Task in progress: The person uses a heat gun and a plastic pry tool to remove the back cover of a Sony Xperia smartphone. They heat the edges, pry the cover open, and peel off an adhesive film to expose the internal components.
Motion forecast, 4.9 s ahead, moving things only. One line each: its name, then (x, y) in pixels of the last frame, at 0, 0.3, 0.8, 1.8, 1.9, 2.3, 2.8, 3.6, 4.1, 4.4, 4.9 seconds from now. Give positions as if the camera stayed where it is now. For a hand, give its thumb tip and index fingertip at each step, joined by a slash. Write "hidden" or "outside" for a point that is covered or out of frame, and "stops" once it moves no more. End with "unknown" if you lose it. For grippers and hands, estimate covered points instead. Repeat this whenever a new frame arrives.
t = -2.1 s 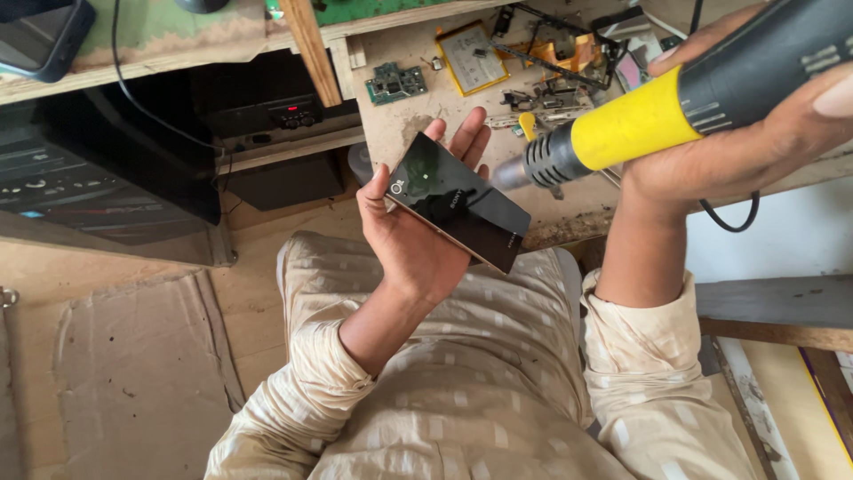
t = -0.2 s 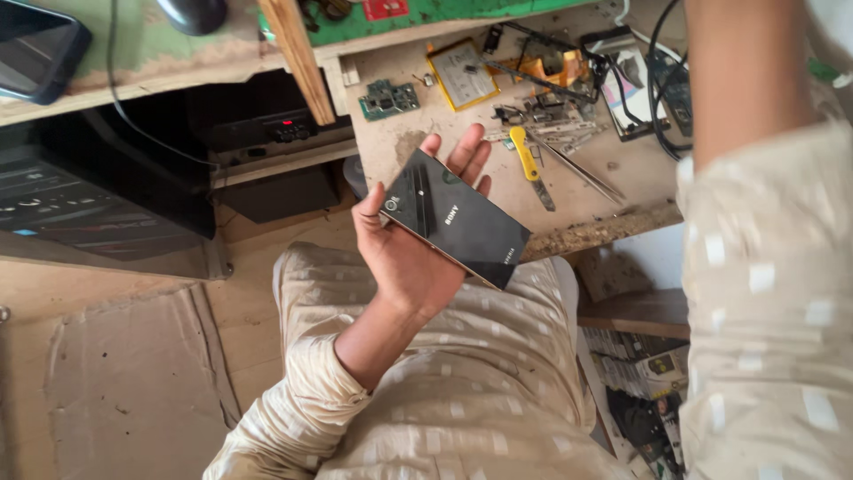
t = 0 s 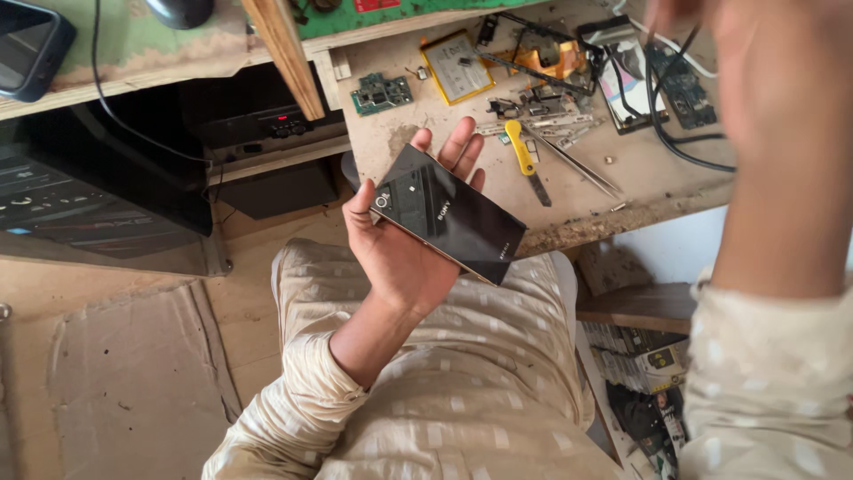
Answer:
yellow-handled pry tool: (524, 157) (524, 154) (634, 134) (553, 325) (554, 326) (553, 327) (555, 329) (552, 328) (556, 329) (573, 311) (612, 297)
left hand: (364, 178)/(429, 131) (362, 180)/(428, 131) (359, 178)/(423, 141) (363, 170)/(421, 150) (364, 169)/(423, 150) (365, 170)/(423, 152) (370, 167)/(425, 153) (377, 164)/(431, 155) (381, 163)/(433, 158) (391, 165)/(445, 161) (380, 168)/(441, 159)

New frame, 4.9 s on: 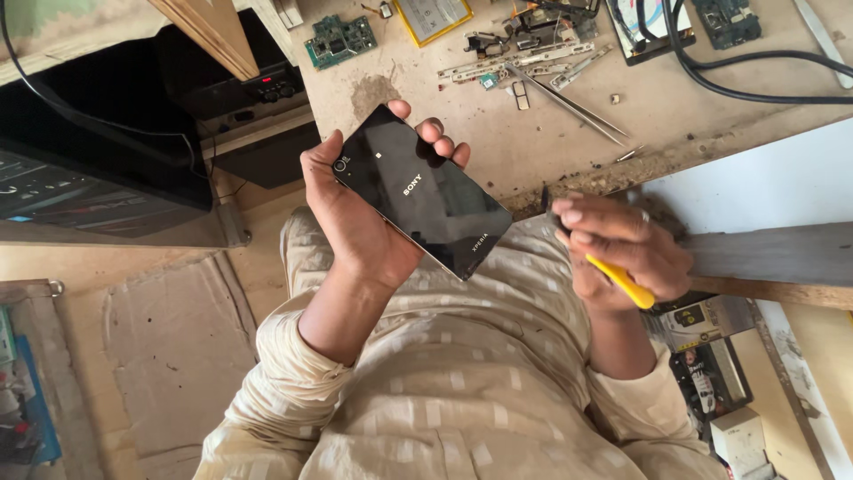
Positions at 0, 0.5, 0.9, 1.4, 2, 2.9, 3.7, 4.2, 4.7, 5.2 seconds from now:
black Sony Xperia smartphone: (421, 191) (419, 190) (421, 189) (418, 189) (426, 192) (432, 194) (443, 198) (445, 196) (436, 197) (437, 199)
yellow-handled pry tool: (606, 267) (612, 187) (549, 315) (540, 311) (545, 305) (566, 293) (585, 305) (596, 302) (630, 314) (584, 319)
small dark sliver of phone cover: (545, 197) (520, 164) stops
left hand: (328, 132)/(400, 115) (323, 133)/(394, 113) (326, 133)/(397, 111) (328, 134)/(393, 115) (334, 134)/(399, 121) (344, 129)/(409, 119) (365, 125)/(432, 118) (372, 123)/(435, 123) (360, 122)/(429, 115) (361, 121)/(427, 116)
right hand: (567, 235)/(578, 232) (569, 149)/(585, 155) (508, 272)/(522, 280) (498, 266)/(514, 276) (511, 256)/(526, 266) (528, 258)/(539, 252) (538, 262)/(549, 265) (583, 248)/(599, 243) (588, 285)/(602, 272) (543, 283)/(550, 278)

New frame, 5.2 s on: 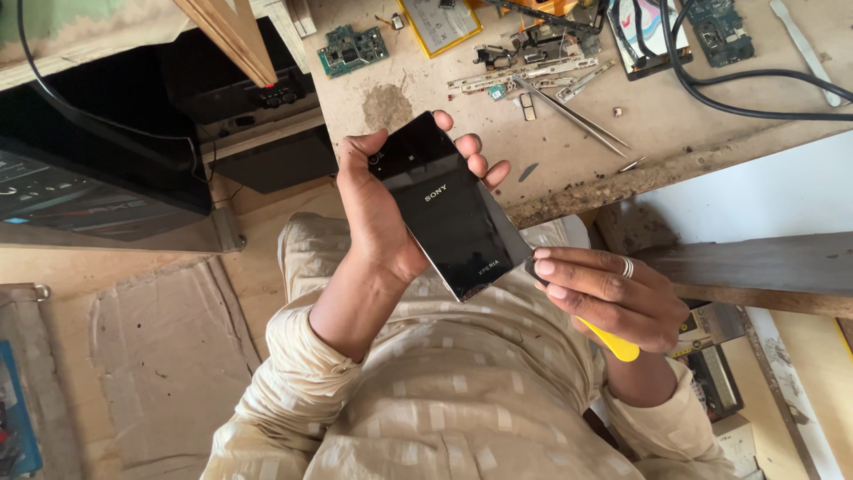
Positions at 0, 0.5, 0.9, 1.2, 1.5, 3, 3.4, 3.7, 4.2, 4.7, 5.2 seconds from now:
black Sony Xperia smartphone: (448, 205) (446, 205) (449, 206) (453, 208) (470, 231) (474, 218) (476, 221) (476, 222) (478, 225) stops
yellow-handled pry tool: (592, 324) (597, 310) (624, 298) (674, 255) (625, 247) (578, 157) (577, 165) (576, 169) (571, 169) (565, 184) (582, 181)
left hand: (375, 129)/(440, 125) (371, 131)/(440, 125) (368, 135)/(442, 124) (370, 144)/(466, 121) (390, 168)/(495, 138) (432, 177)/(458, 158) (447, 185)/(448, 171) (445, 187)/(444, 169) (439, 191)/(440, 170) (443, 190)/(441, 169) (448, 190)/(447, 170)
right hand: (551, 289)/(558, 284) (543, 271)/(554, 277) (576, 254)/(588, 255) (632, 243)/(650, 242) (565, 222)/(596, 228) (512, 134)/(551, 129) (514, 134)/(554, 131) (514, 133)/(555, 136) (513, 136)/(562, 135) (508, 144)/(548, 151) (524, 150)/(562, 165)

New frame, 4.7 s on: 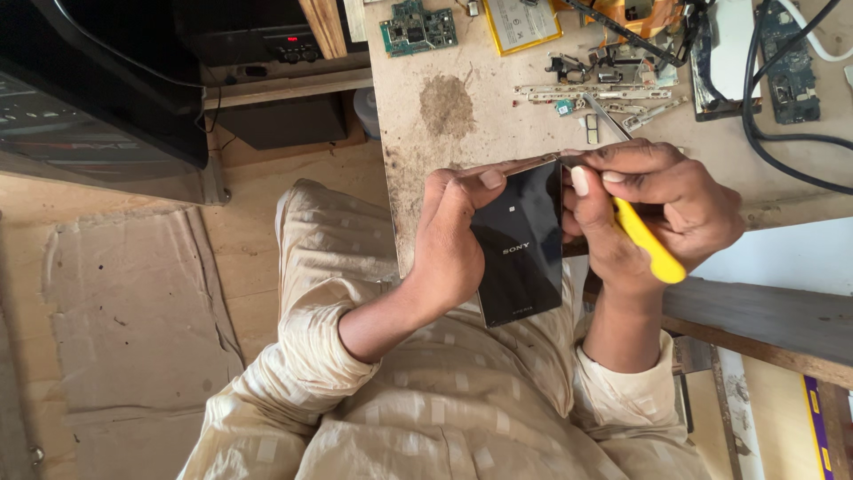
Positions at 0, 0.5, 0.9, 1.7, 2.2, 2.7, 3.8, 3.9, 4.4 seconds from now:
yellow-handled pry tool: (636, 227) (650, 225) (605, 246) (664, 215) (668, 200) (673, 200) (682, 202) (679, 207) (676, 199)
left hand: (488, 200)/(493, 179) (494, 201)/(500, 182) (499, 191)/(517, 174) (496, 167)/(566, 167) (498, 177)/(560, 180) (500, 171)/(572, 174) (518, 182)/(582, 177) (512, 182)/(576, 174) (506, 178)/(576, 180)
right hand: (584, 172)/(622, 188) (596, 181)/(628, 202) (575, 176)/(606, 204) (610, 178)/(632, 183) (611, 175)/(628, 175) (612, 177)/(634, 179) (620, 177)/(641, 183) (614, 177)/(637, 187) (614, 179)/(635, 184)

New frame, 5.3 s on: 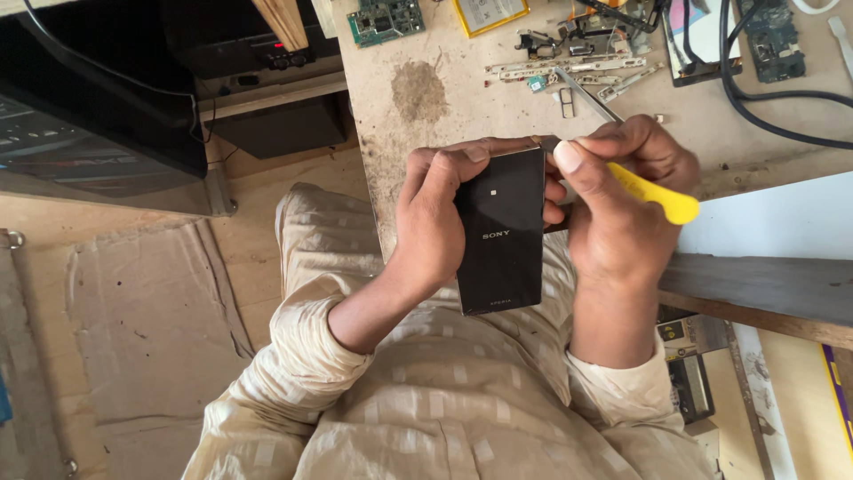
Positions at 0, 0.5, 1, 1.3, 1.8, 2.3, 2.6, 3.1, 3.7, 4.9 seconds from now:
black Sony Xperia smartphone: (498, 232) (497, 231) (497, 230) (500, 233) (502, 227) (497, 226) (496, 228) (494, 226) (488, 224) (480, 215)
yellow-handled pry tool: (634, 184) (614, 206) (608, 206) (642, 183) (637, 179) (634, 205) (600, 222) (584, 214) (571, 217) (716, 130)
left hand: (465, 154)/(536, 150) (461, 156)/(520, 149) (466, 163)/(489, 154) (468, 146)/(541, 150) (467, 146)/(540, 146) (460, 147)/(539, 140) (472, 158)/(541, 148) (476, 163)/(539, 145) (457, 139)/(518, 154) (444, 139)/(533, 124)
right hand: (571, 154)/(596, 156) (563, 156)/(584, 172) (558, 153)/(578, 171) (581, 161)/(601, 161) (571, 152)/(588, 155) (590, 147)/(612, 155) (572, 139)/(593, 150) (556, 149)/(568, 151) (549, 157)/(546, 157) (609, 153)/(604, 155)

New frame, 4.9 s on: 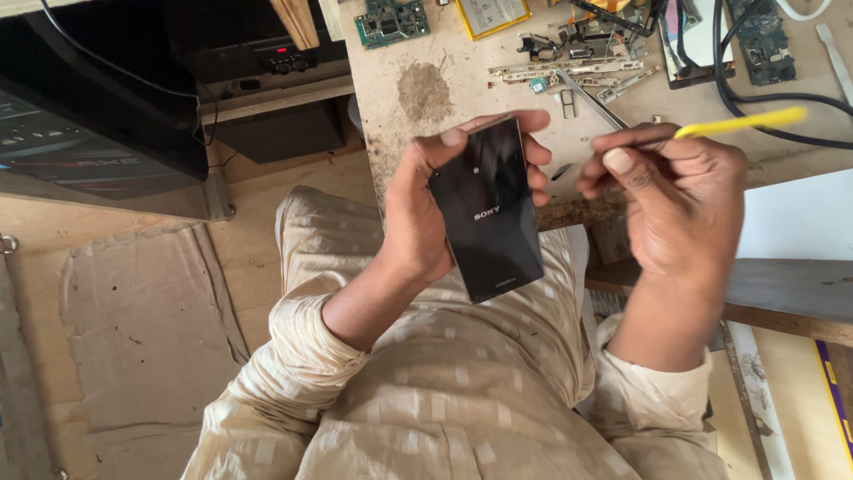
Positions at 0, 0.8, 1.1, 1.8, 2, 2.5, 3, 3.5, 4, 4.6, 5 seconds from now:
black Sony Xperia smartphone: (486, 211) (498, 225) (495, 231) (498, 229) (495, 227) (489, 225) (488, 223) (490, 228) (479, 212) (465, 277) outside
yellow-handled pry tool: (713, 128) (570, 130) (576, 138) (574, 132) (569, 129) (560, 122) (558, 118) (654, 107) (669, 169) (565, 143) (558, 145)
left hand: (451, 135)/(537, 122) (500, 179)/(562, 159) (494, 172)/(562, 167) (490, 170)/(564, 166) (485, 158)/(570, 161) (475, 154)/(559, 158) (470, 145)/(561, 150) (473, 143)/(564, 137) (431, 130)/(519, 109) (416, 147)/(520, 152) outside
right hand: (611, 151)/(605, 153) (586, 200)/(582, 197) (599, 216)/(576, 205) (590, 197)/(581, 204) (596, 191)/(590, 202) (653, 173)/(649, 181) (679, 166)/(695, 167) (633, 157)/(643, 161) (701, 99)/(690, 108) (527, 126)/(528, 105) (272, 268)/(294, 303)

